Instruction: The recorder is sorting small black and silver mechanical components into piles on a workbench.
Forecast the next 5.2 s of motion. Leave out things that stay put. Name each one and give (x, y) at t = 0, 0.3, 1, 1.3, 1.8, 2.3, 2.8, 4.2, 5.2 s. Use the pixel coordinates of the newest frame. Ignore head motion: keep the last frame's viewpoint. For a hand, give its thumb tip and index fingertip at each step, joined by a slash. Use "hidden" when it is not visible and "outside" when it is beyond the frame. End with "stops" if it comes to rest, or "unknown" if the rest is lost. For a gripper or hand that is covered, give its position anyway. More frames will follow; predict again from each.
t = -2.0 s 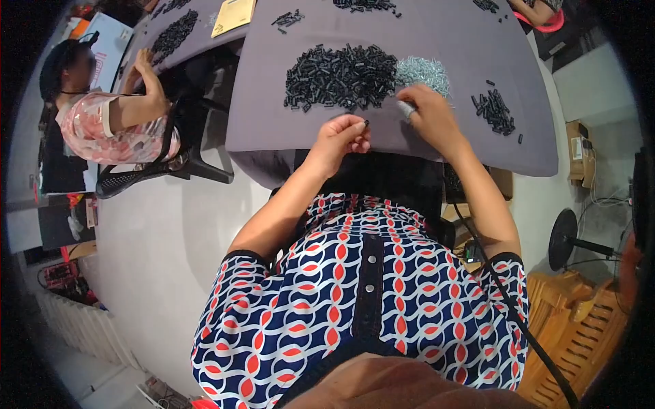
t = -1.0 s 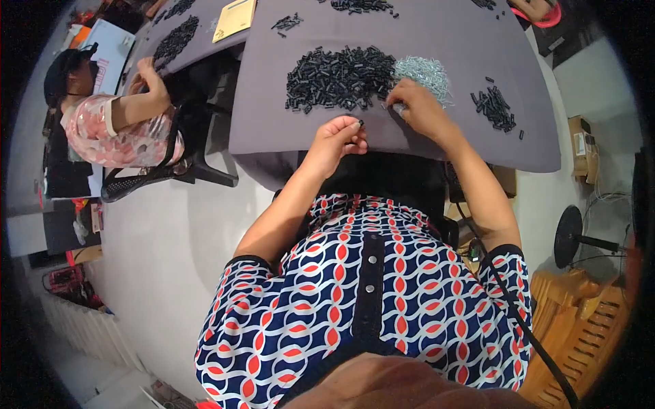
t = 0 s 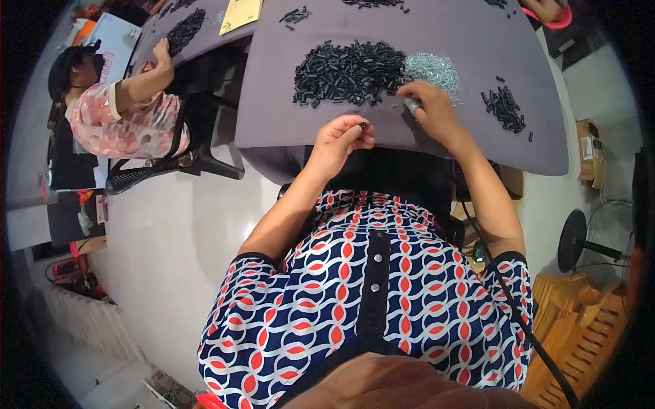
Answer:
small black plastic sleeve: (363, 126) (350, 121) (354, 110) (355, 112) (364, 112) (378, 122) (385, 129) (389, 120) hidden
left hand: (356, 125)/(364, 122) (343, 123)/(350, 116) (348, 112)/(354, 108) (346, 115)/(353, 110) (357, 114)/(362, 111) (369, 121)/(376, 123) (378, 126)/(386, 131) (386, 123)/(389, 118) (388, 115)/(392, 113)
right hand: (414, 105)/(403, 92) (416, 106)/(409, 96) (418, 103)/(412, 93) (410, 105)/(403, 97) (390, 118)/(380, 107) (392, 123)/(386, 116) (414, 124)/(396, 120) (402, 120)/(398, 116) (401, 127)/(395, 103)

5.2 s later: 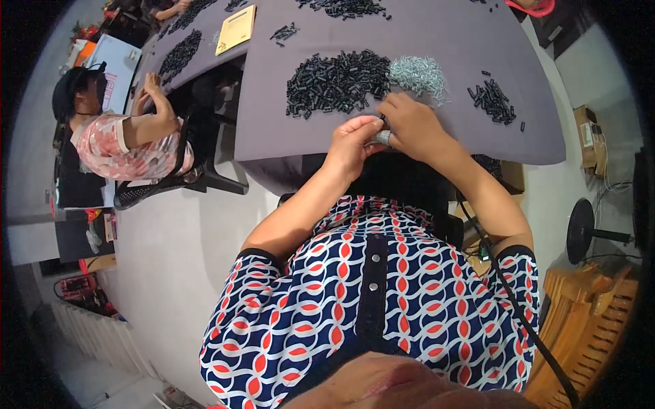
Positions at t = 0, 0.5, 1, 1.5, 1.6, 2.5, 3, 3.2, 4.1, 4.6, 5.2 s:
left hand: (375, 122)/(379, 120) (372, 120)/(380, 125) (389, 140)/(397, 145) (375, 107)/(375, 99) (375, 102)/(375, 96) (368, 100)/(370, 95) (376, 93)/(376, 89) (394, 113)/(396, 105) (431, 177)/(436, 164) (412, 181)/(426, 172) (387, 117)/(393, 106)
right hand: (389, 132)/(381, 110) (379, 132)/(388, 120) (391, 152)/(397, 142) (480, 99)/(487, 80) (475, 96)/(483, 77) (418, 115)/(417, 105) (432, 116)/(431, 108) (433, 116)/(430, 106) (431, 113)/(428, 104) (436, 113)/(433, 103) (429, 113)/(426, 108)

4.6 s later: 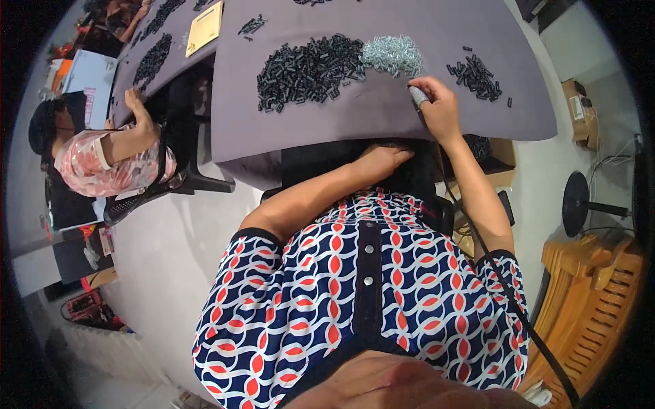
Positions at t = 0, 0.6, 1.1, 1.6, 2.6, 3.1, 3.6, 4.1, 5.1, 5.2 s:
small black plastic sleeve: hidden hidden hidden hidden hidden hidden hidden (326, 118) (350, 115) (350, 117)
left hand: (397, 164)/(410, 154) (364, 101)/(369, 89) (331, 98)/(333, 89) (333, 98)/(330, 89) (331, 79)/(330, 74) (350, 69)/(352, 60) (350, 68)/(347, 63) (324, 120)/(323, 112) (346, 120)/(351, 112) (348, 121)/(353, 114)
right hand: (416, 93)/(412, 82) (408, 93)/(406, 88) (410, 92)/(406, 84) (390, 95)/(387, 86) (392, 98)/(389, 87) (392, 98)/(389, 87) (395, 99)/(388, 88) (375, 92)/(368, 83) (360, 116)/(360, 110) (360, 118)/(360, 112)

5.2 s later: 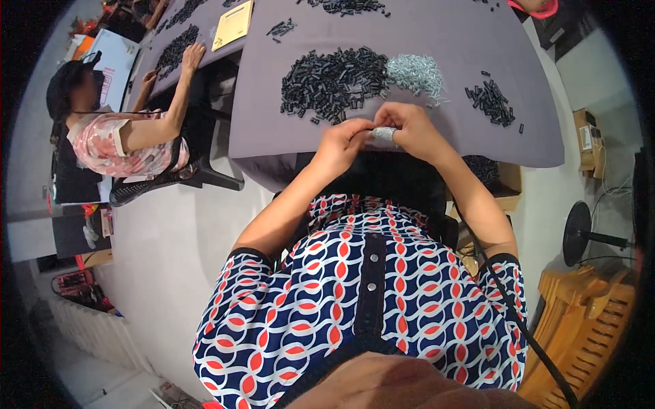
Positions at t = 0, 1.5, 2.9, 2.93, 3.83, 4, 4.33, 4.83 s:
small black plastic sleeve: (369, 130) (376, 126) (382, 126) (382, 126) (381, 122) (380, 122) (382, 128) hidden
left hand: (366, 133)/(372, 127) (370, 126)/(376, 123) (381, 129)/(384, 127) (381, 129)/(384, 127) (380, 124)/(382, 124) (379, 125)/(383, 125) (380, 130)/(385, 132) (378, 123)/(382, 124)
right hand: (379, 131)/(380, 126) (398, 125)/(395, 117) (396, 124)/(389, 120) (396, 124)/(390, 120) (392, 119)/(391, 118) (386, 123)/(390, 123) (391, 130)/(393, 128) (385, 139)/(388, 117)

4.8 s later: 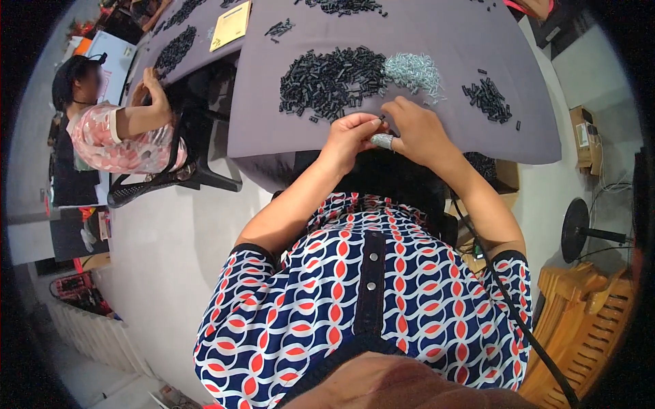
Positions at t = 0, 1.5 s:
left hand: (377, 120)/(381, 121) (342, 124)/(337, 114)
right hand: (384, 135)/(387, 113) (467, 101)/(473, 82)

